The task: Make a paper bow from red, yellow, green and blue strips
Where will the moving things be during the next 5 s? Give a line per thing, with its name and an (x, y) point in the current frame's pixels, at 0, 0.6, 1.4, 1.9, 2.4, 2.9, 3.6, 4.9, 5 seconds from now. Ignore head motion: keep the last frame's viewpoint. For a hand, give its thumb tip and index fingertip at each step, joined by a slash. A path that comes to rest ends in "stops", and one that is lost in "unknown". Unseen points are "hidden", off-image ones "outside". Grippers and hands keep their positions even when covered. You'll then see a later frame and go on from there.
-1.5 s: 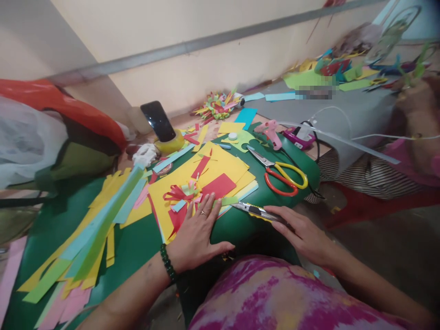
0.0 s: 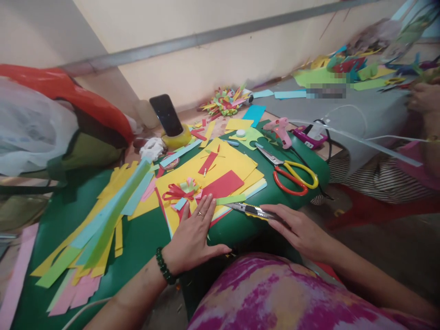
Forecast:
yellow and black utility knife: (252, 210) (247, 212) (244, 213) (243, 215) (243, 216) (245, 219) (244, 220) (244, 169) (244, 168)
green paper strip: (230, 200) (229, 200) (229, 204) (229, 204) (229, 205) (227, 206) (230, 208) (222, 187) (213, 174)
left hand: (230, 251)/(219, 199) (228, 250)/(215, 199) (228, 256)/(215, 201) (231, 257)/(215, 202) (233, 255)/(214, 202) (228, 258)/(210, 203) (232, 258)/(214, 202) (219, 201)/(212, 208) (215, 193)/(206, 197)
right hand: (269, 218)/(256, 209) (259, 218)/(248, 208) (257, 218)/(247, 210) (257, 221)/(246, 213) (259, 223)/(248, 215) (259, 226)/(247, 216) (257, 227)/(246, 218) (252, 175)/(252, 166) (247, 173)/(243, 168)

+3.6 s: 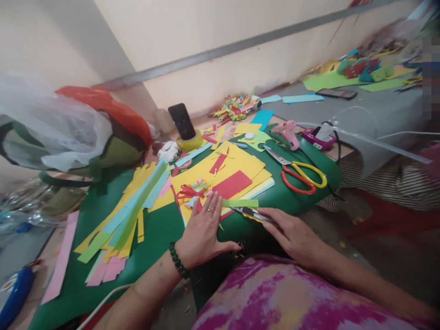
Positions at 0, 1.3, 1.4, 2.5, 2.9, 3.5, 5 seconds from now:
yellow and black utility knife: (253, 214) (252, 168) (252, 167) (255, 169) stops
scissors with red and yellow handles: (292, 170) (292, 170) (292, 170) (285, 165) (293, 170) (264, 205) (288, 171)
green paper strip: (239, 204) (233, 182) (225, 170) (213, 160) (208, 159) (220, 170) (230, 180)
left hand: (241, 249)/(224, 198) (229, 195)/(223, 201) (227, 186)/(218, 191) (218, 176)/(213, 180) (210, 172)/(208, 179) (221, 181)/(218, 188) unknown
right hand: (266, 222)/(255, 213) (261, 174)/(261, 166) (255, 171)/(252, 167) (294, 175)/(294, 163) (296, 184)/(280, 159) (254, 221)/(246, 199) (236, 185)/(231, 175)

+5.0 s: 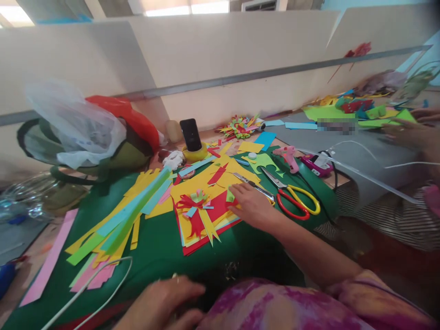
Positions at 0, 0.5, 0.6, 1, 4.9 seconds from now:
pink hot glue gun: (287, 156) (287, 156) (287, 156) (287, 156) (250, 206)
green paper strip: (230, 195) (222, 191) (222, 192) (219, 191) (226, 212)
right hand: (235, 202)/(232, 191) (232, 204)/(225, 196) (232, 201)/(227, 197) (227, 194)/(220, 190) (249, 218)/(272, 226)

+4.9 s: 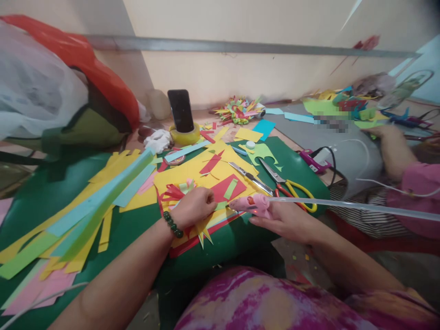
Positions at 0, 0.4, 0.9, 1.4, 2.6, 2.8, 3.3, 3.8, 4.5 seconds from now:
pink hot glue gun: (253, 204) (267, 202) (306, 147) (292, 154) (301, 153) stops
green paper strip: (221, 206) (221, 206) (212, 181) (203, 170) (222, 183) (221, 185) (225, 186) stops
left hand: (213, 204)/(209, 210) (213, 204)/(209, 210) (216, 183)/(204, 182) (207, 170)/(199, 169) (228, 187)/(216, 186) (225, 185)/(217, 186) (227, 189)/(224, 190) stops
right hand: (248, 215)/(272, 224) (261, 219)/(248, 216) (295, 151)/(299, 163) (284, 160)/(290, 165) (227, 194)/(218, 197) (225, 196)/(221, 200) (224, 188)/(231, 193) (224, 186)/(232, 191) (223, 185)/(227, 189)

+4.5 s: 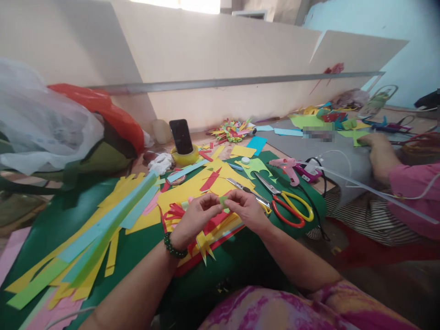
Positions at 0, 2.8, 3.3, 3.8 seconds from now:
pink hot glue gun: (285, 168) (288, 166) (283, 189) (222, 212)
multicolored paper bow with yellow tails: (195, 231) (190, 217) (186, 218) (184, 217)
left hand: (227, 206)/(222, 207) (179, 242)/(189, 233) (171, 243)/(185, 237) (170, 240)/(174, 239)
right hand: (222, 201)/(227, 204) (282, 176)/(290, 177) (258, 201)/(245, 191) (211, 228)/(200, 212)

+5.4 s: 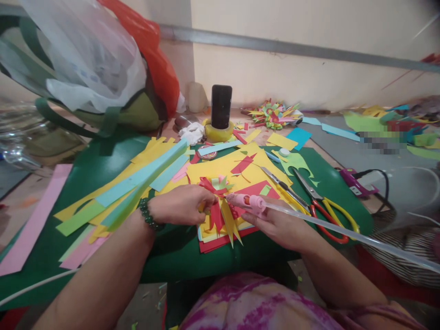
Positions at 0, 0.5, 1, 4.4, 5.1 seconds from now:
pink hot glue gun: (249, 203) (247, 202) (252, 204) (342, 170) (331, 171)
right hand: (241, 214)/(230, 200) (240, 214)/(228, 202) (243, 214)/(233, 206) (324, 172)/(329, 181) (331, 193)/(344, 202)

